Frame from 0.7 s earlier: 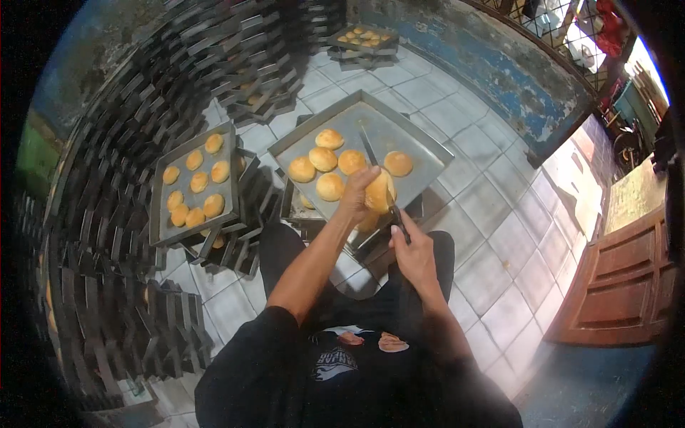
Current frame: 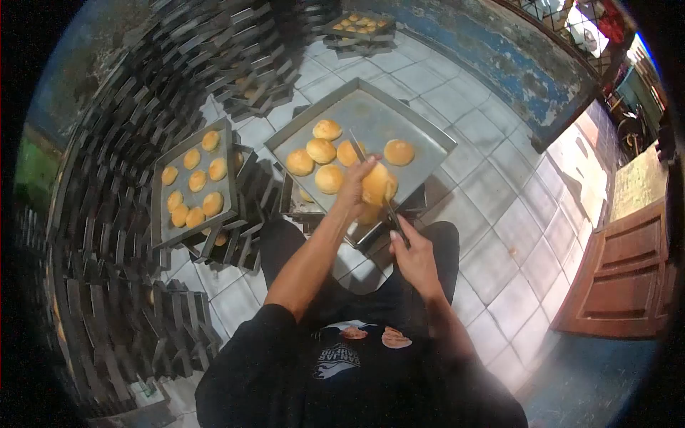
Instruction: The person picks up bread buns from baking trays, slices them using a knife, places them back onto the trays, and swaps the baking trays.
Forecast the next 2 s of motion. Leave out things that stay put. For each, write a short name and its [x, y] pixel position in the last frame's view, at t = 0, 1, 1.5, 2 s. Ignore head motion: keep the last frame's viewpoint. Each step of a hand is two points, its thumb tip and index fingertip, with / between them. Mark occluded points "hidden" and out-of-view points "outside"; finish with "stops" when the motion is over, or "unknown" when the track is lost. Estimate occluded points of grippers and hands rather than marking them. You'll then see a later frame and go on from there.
long knife with black handle: [380, 188] [383, 194] [433, 212] [430, 209]
round golden bread bun: [378, 185] [383, 181] [384, 129] [384, 129]
left hand: [370, 157]/[374, 153] [366, 151]/[377, 158] [336, 140]/[323, 140] [341, 213]/[344, 215]
right hand: [394, 235]/[398, 216] [392, 224]/[395, 209] [434, 261]/[438, 247] [429, 260]/[434, 243]

